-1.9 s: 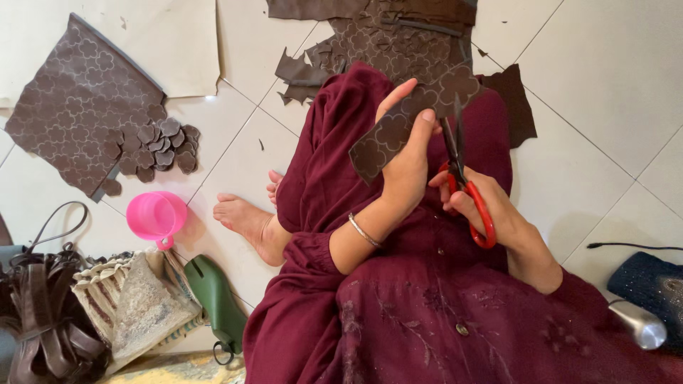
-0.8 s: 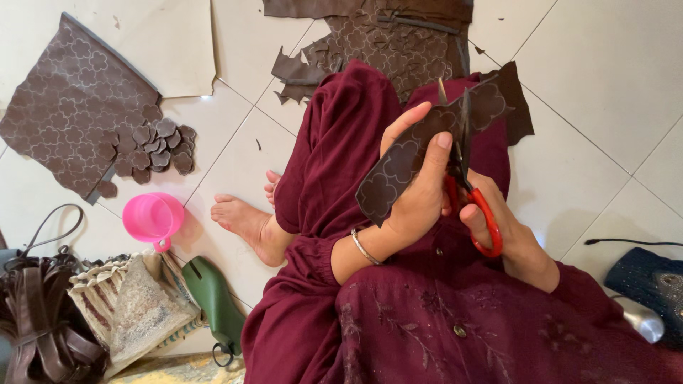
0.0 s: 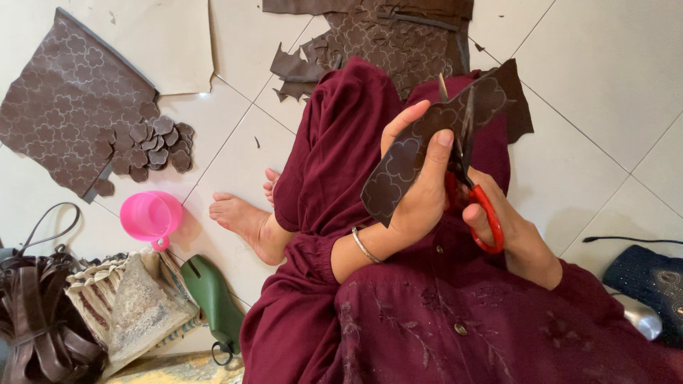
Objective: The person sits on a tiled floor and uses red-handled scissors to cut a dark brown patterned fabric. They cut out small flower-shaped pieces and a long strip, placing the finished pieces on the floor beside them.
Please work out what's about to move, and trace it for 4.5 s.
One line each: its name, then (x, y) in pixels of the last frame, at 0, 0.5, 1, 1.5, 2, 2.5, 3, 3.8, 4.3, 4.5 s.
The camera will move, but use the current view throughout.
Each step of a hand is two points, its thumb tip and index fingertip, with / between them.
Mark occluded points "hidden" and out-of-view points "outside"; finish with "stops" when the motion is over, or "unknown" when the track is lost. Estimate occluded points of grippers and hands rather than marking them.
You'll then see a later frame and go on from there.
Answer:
red-handled scissors: (462, 172) (461, 175) (462, 175) (466, 172) (466, 171) (468, 171) (469, 168) (539, 129) (551, 123) (492, 151)
brown flower-patterned fabric piece: (427, 142) (427, 144) (424, 145) (427, 147) (427, 146) (427, 146) (418, 151) (440, 156) (445, 126) (421, 112)
left hand: (444, 137)/(424, 105) (441, 139)/(420, 107) (440, 139)/(418, 108) (447, 144)/(425, 112) (447, 144)/(426, 111) (446, 143)/(428, 110) (443, 141)/(427, 109) (478, 159)/(472, 132) (445, 133)/(456, 115) (424, 120)/(425, 94)
right hand: (474, 215)/(431, 166) (476, 214)/(437, 183) (480, 214)/(446, 195) (487, 219)/(446, 191) (490, 218)/(446, 190) (491, 215)/(442, 176) (493, 211)/(460, 197) (501, 156)/(496, 148) (518, 150)/(505, 136) (486, 190)/(455, 154)

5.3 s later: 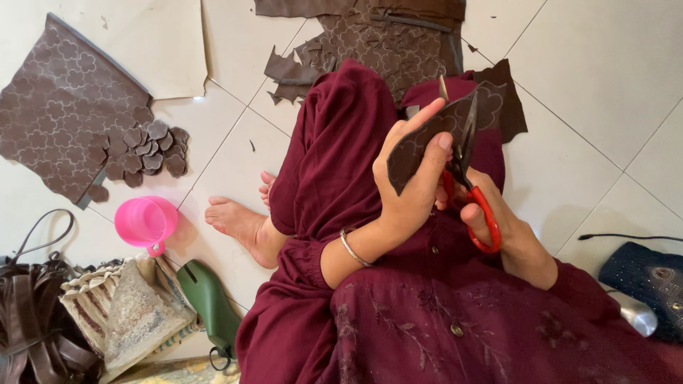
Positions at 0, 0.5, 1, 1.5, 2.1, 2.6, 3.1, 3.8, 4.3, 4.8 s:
red-handled scissors: (459, 172) (461, 172) (461, 173) (465, 173) (476, 170) (479, 167) (480, 166) (489, 169) (526, 122) (516, 125)
brown flower-patterned fabric piece: (438, 130) (436, 129) (434, 132) (430, 137) (426, 139) (429, 139) (425, 144) (421, 140) (451, 147) (449, 111)
left hand: (444, 138)/(438, 104) (444, 139)/(438, 112) (443, 142)/(433, 109) (441, 143)/(435, 114) (441, 145)/(433, 114) (447, 143)/(441, 121) (451, 144)/(444, 114) (447, 142)/(439, 113) (471, 153)/(466, 141) (437, 131)/(442, 128)
right hand: (478, 214)/(430, 183) (486, 217)/(436, 189) (484, 215)/(442, 195) (486, 218)/(452, 196) (497, 213)/(475, 197) (506, 216)/(470, 191) (509, 209)/(478, 192) (512, 204)/(490, 201) (490, 153)/(485, 147) (505, 165)/(481, 127)

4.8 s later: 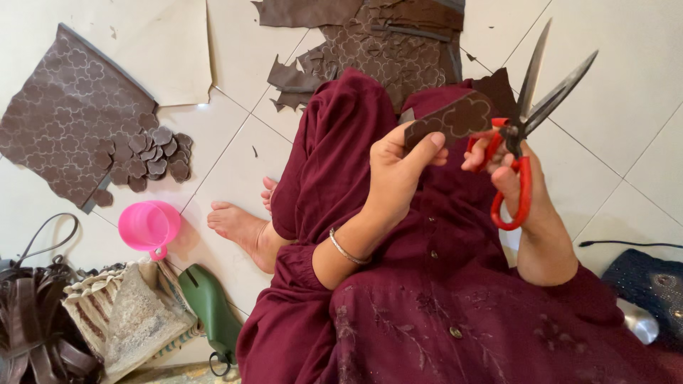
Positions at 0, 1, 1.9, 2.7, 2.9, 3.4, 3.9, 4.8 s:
red-handled scissors: (513, 132) (462, 177) (467, 179) (469, 178) (468, 176) (469, 178) (477, 170) (475, 182)
brown flower-patterned fabric piece: (448, 118) (452, 127) (446, 136) (441, 141) (440, 140) (434, 143) (429, 143) (438, 150)
left hand: (436, 138)/(441, 135) (450, 149)/(436, 116) (447, 152)/(430, 122) (447, 154)/(433, 124) (448, 152)/(432, 124) (447, 153)/(433, 124) (444, 151)/(432, 131) (452, 161)/(450, 162)
right hand: (503, 171)/(480, 134) (477, 217)/(438, 178) (490, 218)/(456, 202) (495, 219)/(459, 205) (491, 216)/(458, 205) (490, 218)/(459, 205) (496, 207)/(466, 200) (500, 228)/(451, 195)

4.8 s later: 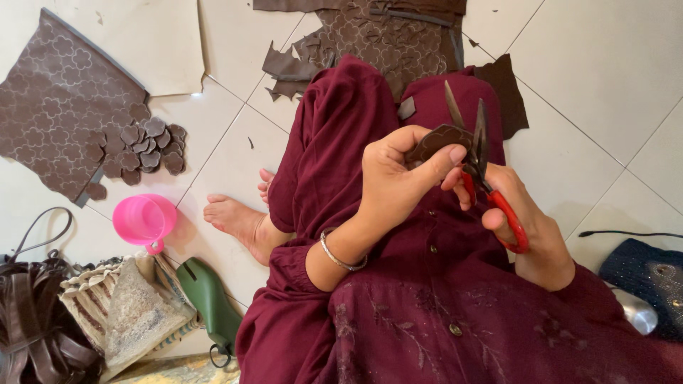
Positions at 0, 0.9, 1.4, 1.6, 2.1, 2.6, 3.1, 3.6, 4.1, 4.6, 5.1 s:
red-handled scissors: (477, 174) (491, 156) (538, 143) (537, 141) (508, 147) (462, 166) (460, 170) (463, 172) (466, 175) (466, 175) (477, 166)
brown flower-patterned fabric piece: (440, 142) (428, 138) (438, 150) (446, 166) (448, 135) (440, 128) (440, 132) stops
left hand: (454, 153)/(452, 154) (445, 150)/(443, 144) (460, 158)/(452, 157) (467, 175)/(465, 172) (453, 146)/(447, 146) (448, 143)/(437, 134) (448, 145)/(438, 142) (445, 152)/(436, 148) (450, 150)/(438, 146) (450, 151)/(436, 152) (443, 148)/(441, 147)
right hand: (503, 221)/(452, 187) (508, 206)/(466, 179) (481, 160)/(475, 171) (488, 165)/(477, 154) (468, 174)/(463, 166) (462, 214)/(436, 168) (467, 216)/(436, 175) (478, 219)/(438, 184) (485, 216)/(444, 196) (482, 215)/(446, 198) (500, 204)/(455, 169)

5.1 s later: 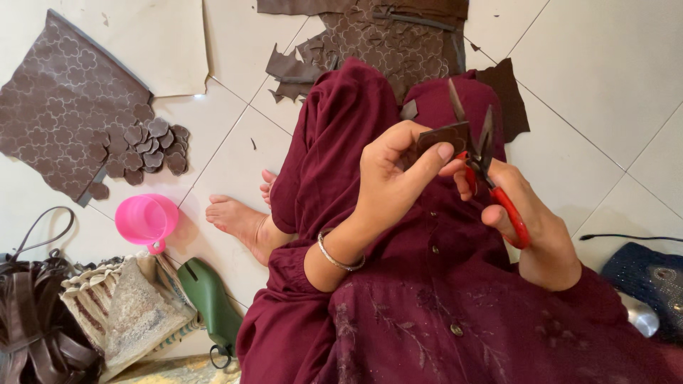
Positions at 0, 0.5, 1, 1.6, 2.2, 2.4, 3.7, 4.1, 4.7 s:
red-handled scissors: (479, 169) (472, 183) (473, 182) (466, 183) (477, 181) (477, 180) (498, 154) (468, 174) (471, 179)
brown flower-patterned fabric piece: (443, 139) (438, 148) (434, 151) (442, 149) (429, 155) (426, 156) (439, 146) (441, 139) (444, 145)
left hand: (446, 151)/(444, 149) (445, 154)/(435, 158) (443, 157)/(429, 165) (448, 155)/(437, 168) (441, 159)/(428, 164) (438, 159)/(423, 165) (449, 148)/(449, 144) stops
right hand: (503, 206)/(458, 171) (501, 232)/(451, 197) (510, 230)/(471, 206) (484, 225)/(453, 204) (506, 221)/(476, 205) (507, 220)/(485, 206) (473, 184)/(464, 151) (473, 215)/(437, 176) (488, 215)/(457, 203)

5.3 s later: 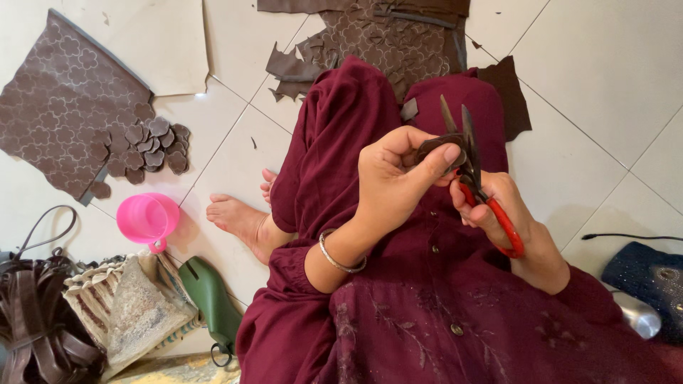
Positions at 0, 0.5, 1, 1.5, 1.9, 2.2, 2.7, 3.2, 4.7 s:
red-handled scissors: (473, 182) (477, 185) (483, 180) (510, 142) (514, 138) (520, 130) (552, 121) (563, 119) (476, 162)
brown flower-patterned fabric piece: (442, 146) (438, 151) (431, 153) (465, 154) (471, 150) (470, 142) (262, 128) (94, 117) (94, 117)
small brown fabric piece: hidden hidden hidden hidden hidden hidden (411, 172) (411, 172) (444, 133)
left hand: (448, 149)/(446, 147) (447, 154)/(445, 153) (447, 157)/(442, 158) (453, 165)/(462, 145) (451, 142)/(461, 143) (441, 135)/(456, 135) (279, 81)/(270, 73) (381, 161)/(409, 143) (445, 144)/(438, 140)
right hand: (482, 213)/(461, 203) (485, 214)/(470, 210) (487, 215)/(488, 214) (475, 169)/(467, 159) (474, 165)/(465, 163) (478, 155)/(474, 160) (514, 141)/(508, 154) (524, 137)/(518, 150) (474, 208)/(448, 156)

